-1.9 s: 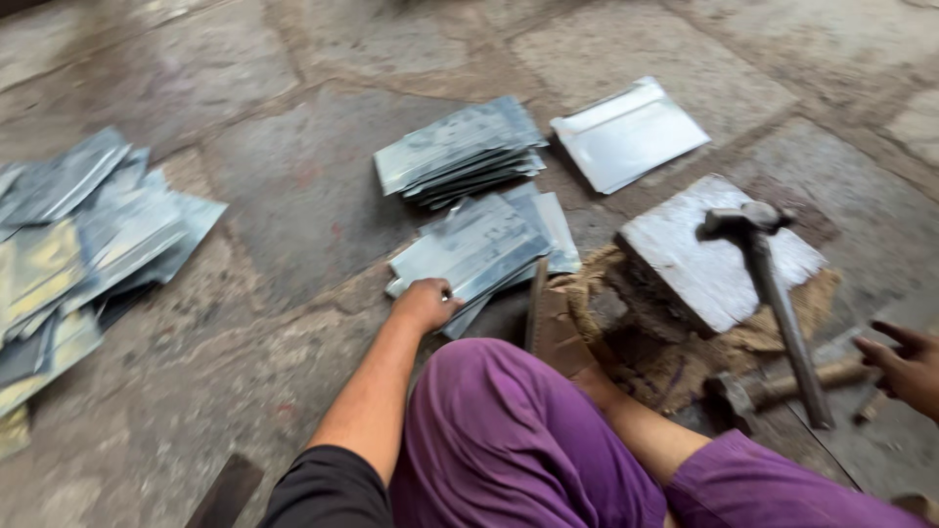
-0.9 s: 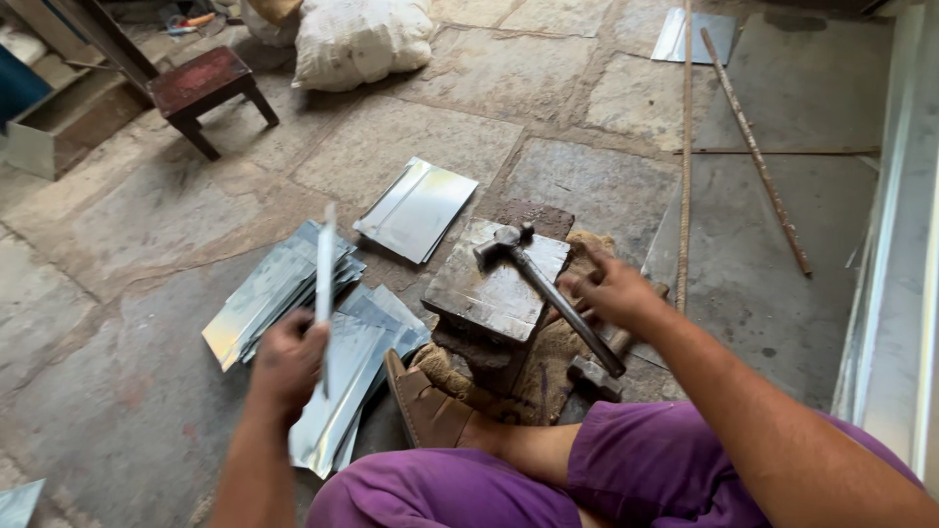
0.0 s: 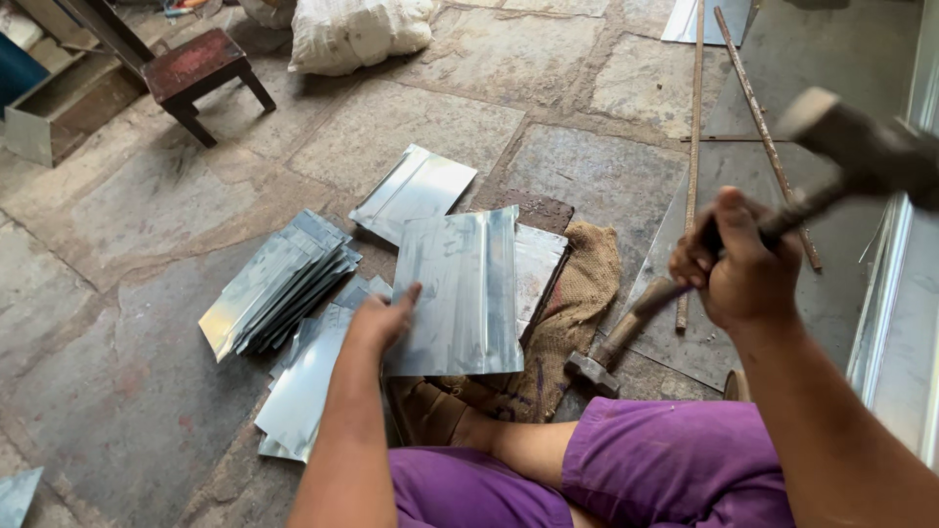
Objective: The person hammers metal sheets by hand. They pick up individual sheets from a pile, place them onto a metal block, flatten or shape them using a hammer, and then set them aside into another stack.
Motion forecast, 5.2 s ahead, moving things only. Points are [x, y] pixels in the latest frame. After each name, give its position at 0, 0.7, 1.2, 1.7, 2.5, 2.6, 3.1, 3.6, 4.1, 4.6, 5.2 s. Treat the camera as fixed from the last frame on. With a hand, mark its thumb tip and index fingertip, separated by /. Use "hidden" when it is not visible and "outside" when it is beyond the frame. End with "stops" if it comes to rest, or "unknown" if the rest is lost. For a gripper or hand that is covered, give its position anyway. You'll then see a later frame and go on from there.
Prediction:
ridged galvanized metal sheet: [456, 293] [445, 249] [448, 256] [446, 255] [449, 253] [450, 255] [451, 254] [447, 260] [450, 263] [450, 268] [451, 272]
ball-peen hammer with metal handle: [800, 210] [574, 285] [701, 235] [749, 248] [748, 230] [707, 281] [788, 225] [802, 218] [612, 255] [605, 275] [752, 280]
left hand: [418, 285]/[386, 295] [428, 242]/[381, 246] [410, 245]/[381, 247] [418, 252]/[383, 257] [422, 255]/[385, 258] [422, 255]/[384, 258] [424, 257]/[387, 259] [421, 263]/[387, 263] [423, 265]/[387, 262] [429, 272]/[388, 265] [425, 274]/[390, 267]
right hand: [726, 190]/[708, 222] [578, 305]/[582, 302] [757, 268]/[769, 224] [712, 235]/[729, 199] [800, 251]/[810, 211] [628, 281]/[628, 260] [826, 247]/[874, 204] [744, 226]/[745, 208] [626, 285]/[624, 282] [607, 302]/[610, 285] [634, 265]/[641, 238]

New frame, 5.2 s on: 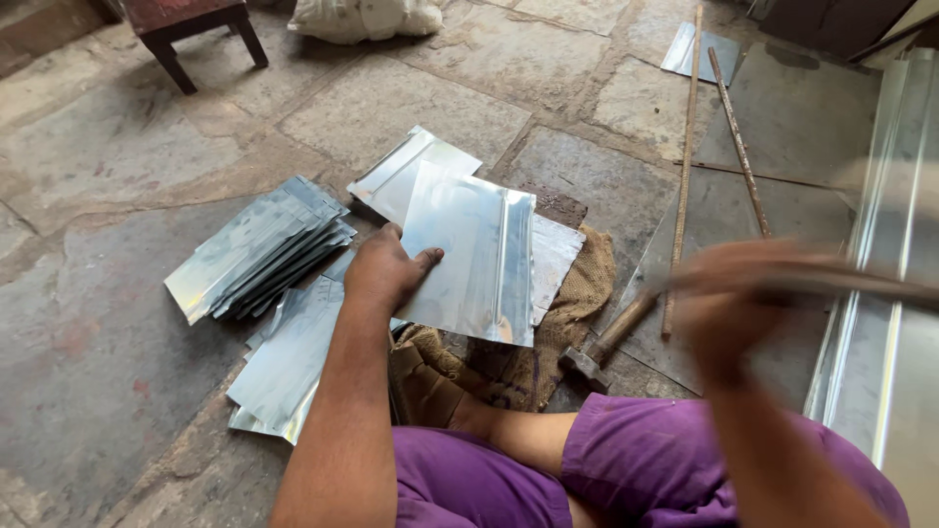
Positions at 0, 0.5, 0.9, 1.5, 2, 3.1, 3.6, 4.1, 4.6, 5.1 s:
ridged galvanized metal sheet: [465, 255] [463, 258] [466, 263] [464, 263] [462, 268] [457, 287] [457, 284] [462, 286] [459, 251] [433, 245]
ball-peen hammer with metal handle: [814, 279] [902, 218] [614, 241] [589, 268] [776, 235] [844, 145] [595, 254] [608, 227] [883, 247] [569, 279]
left hand: [441, 254]/[401, 243] [437, 258]/[402, 246] [435, 264]/[403, 248] [434, 269]/[401, 253] [430, 271]/[398, 255] [423, 274]/[387, 277] [436, 266]/[391, 268] [433, 272]/[395, 262] [418, 253]/[402, 253] [393, 246]/[376, 242]
right hand: [678, 261]/[687, 236] [895, 260]/[921, 225] [620, 279]/[618, 269] [594, 306]/[597, 293] [671, 240]/[682, 215] [791, 215]/[786, 203] [599, 270]/[597, 258] [612, 249]/[601, 243] [813, 269]/[798, 225] [578, 285]/[578, 266]

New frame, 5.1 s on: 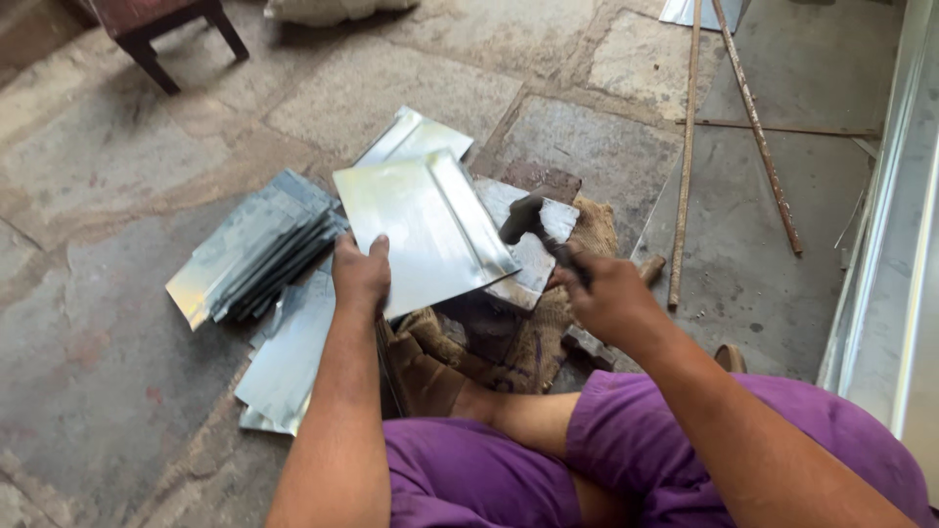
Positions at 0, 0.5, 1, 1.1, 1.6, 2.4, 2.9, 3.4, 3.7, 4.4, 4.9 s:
ridged galvanized metal sheet: [425, 232] [432, 229] [430, 229] [428, 231] [432, 229] [442, 233] [442, 232] [445, 232] [447, 233] stops
ball-peen hammer with metal handle: [563, 258] [642, 225] [693, 198] [576, 263] [644, 234] [574, 237] [566, 252] [562, 264] [778, 188] [756, 189] [822, 186]
left hand: [383, 236]/[367, 233] [399, 238]/[373, 233] [395, 237]/[373, 233] [395, 238]/[373, 233] [397, 239]/[375, 234] [403, 240]/[384, 236] [404, 241]/[386, 239] [406, 241]/[387, 239] stops
right hand: [573, 264]/[572, 243] [626, 252]/[609, 224] [658, 247]/[669, 197] [576, 281]/[578, 247] [616, 258]/[605, 212] [589, 264]/[586, 222] [577, 274]/[579, 237] [576, 271]/[579, 238] [727, 216]/[714, 213] [686, 226]/[682, 201] [727, 226]/[693, 244]

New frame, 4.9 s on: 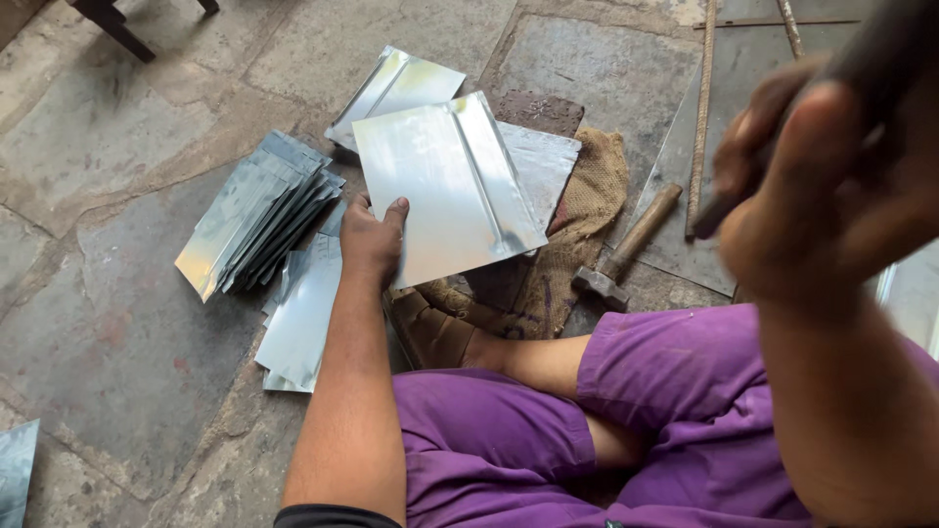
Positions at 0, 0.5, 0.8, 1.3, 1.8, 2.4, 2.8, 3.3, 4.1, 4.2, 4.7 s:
ball-peen hammer with metal handle: [858, 81] [749, 71] [562, 192] [686, 107] [632, 166] [578, 208] [569, 219] [577, 214] [749, 71] [707, 100] [772, 62]
left hand: [403, 201]/[384, 199] [402, 207]/[384, 206] [403, 209]/[384, 207] [399, 207]/[381, 210] [397, 201]/[383, 205] [391, 199]/[382, 201] [383, 200]/[372, 199] [385, 199]/[377, 201] [401, 207]/[394, 207] stops
right hand: [739, 142]/[701, 168] [684, 159]/[694, 96] [577, 219]/[577, 197] [639, 134]/[651, 87] [594, 179]/[597, 139] [572, 219]/[573, 209] [568, 225]/[570, 199] [570, 227]/[579, 195] [666, 161]/[681, 91] [643, 166]/[662, 101] [684, 140]/[674, 103]

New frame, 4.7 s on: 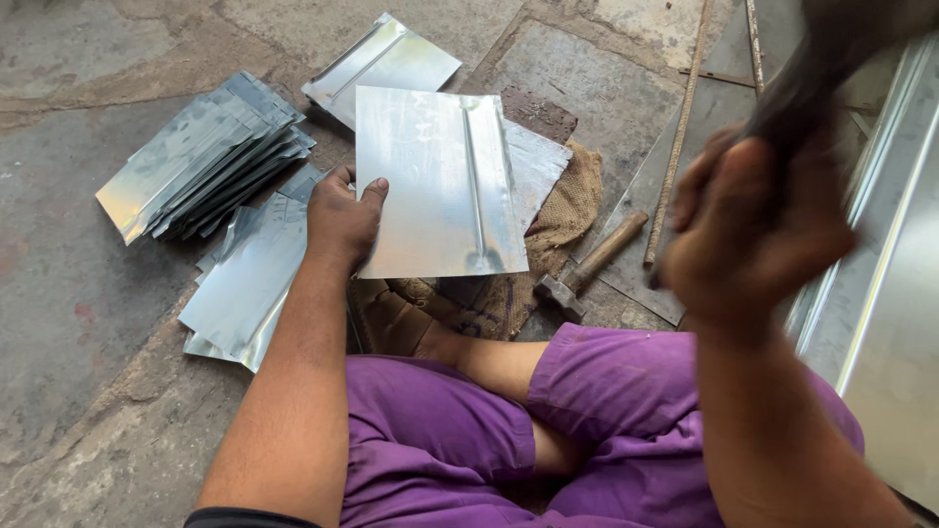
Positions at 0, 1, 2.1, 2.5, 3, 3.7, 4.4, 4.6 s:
ridged galvanized metal sheet: [437, 182] [437, 194] [435, 208] [432, 210] [436, 215] [434, 224] stops
ball-peen hammer with metal handle: [792, 103] [706, 98] [779, 97] [567, 174] [557, 191] [600, 147] [747, 93] [595, 166]
right hand: [696, 162]/[689, 125] [672, 155]/[667, 143] [708, 162]/[675, 193] [572, 193]/[579, 172] [563, 199]/[570, 183] [601, 167]/[601, 159] [692, 152]/[696, 105] [584, 198]/[582, 182]

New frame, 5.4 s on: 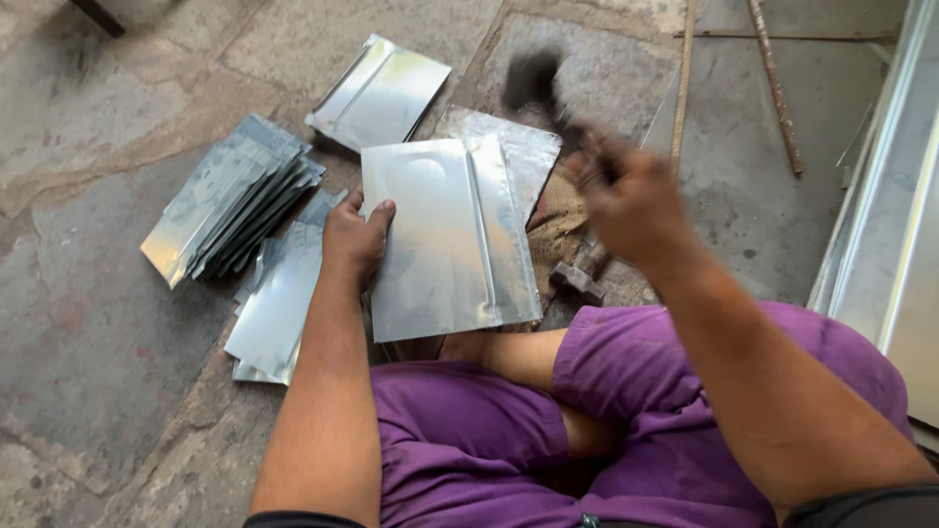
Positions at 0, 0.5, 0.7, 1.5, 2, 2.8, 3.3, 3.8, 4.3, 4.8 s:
ridged galvanized metal sheet: [448, 238] [449, 238] [447, 238] [449, 238] [449, 241] [438, 237] [381, 81] [460, 169] [464, 171] [433, 166]
ball-peen hammer with metal handle: [572, 139] [548, 164] [618, 75] [547, 164] [551, 154] [589, 180] [600, 209] [564, 223] stops
small sledgehammer with wooden handle: [593, 261] [593, 261] [593, 261] [593, 261] [593, 261] [593, 261] [593, 261] [593, 261] [607, 239] [637, 258]
left hand: [392, 200]/[382, 181] [393, 201]/[381, 181] [390, 204]/[378, 186] [394, 202]/[385, 186] [394, 203]/[385, 185] [361, 186]/[376, 195] [337, 163]/[343, 173] [386, 204]/[399, 185] [413, 187]/[392, 202] [399, 186]/[374, 197]
right hand: [576, 161]/[579, 138] [550, 173]/[553, 150] [611, 129]/[609, 102] [556, 166]/[557, 138] [559, 153]/[559, 122] [574, 184]/[578, 164] [591, 202]/[605, 175] [577, 223]/[582, 195] [595, 273]/[581, 251] [599, 265]/[625, 259]

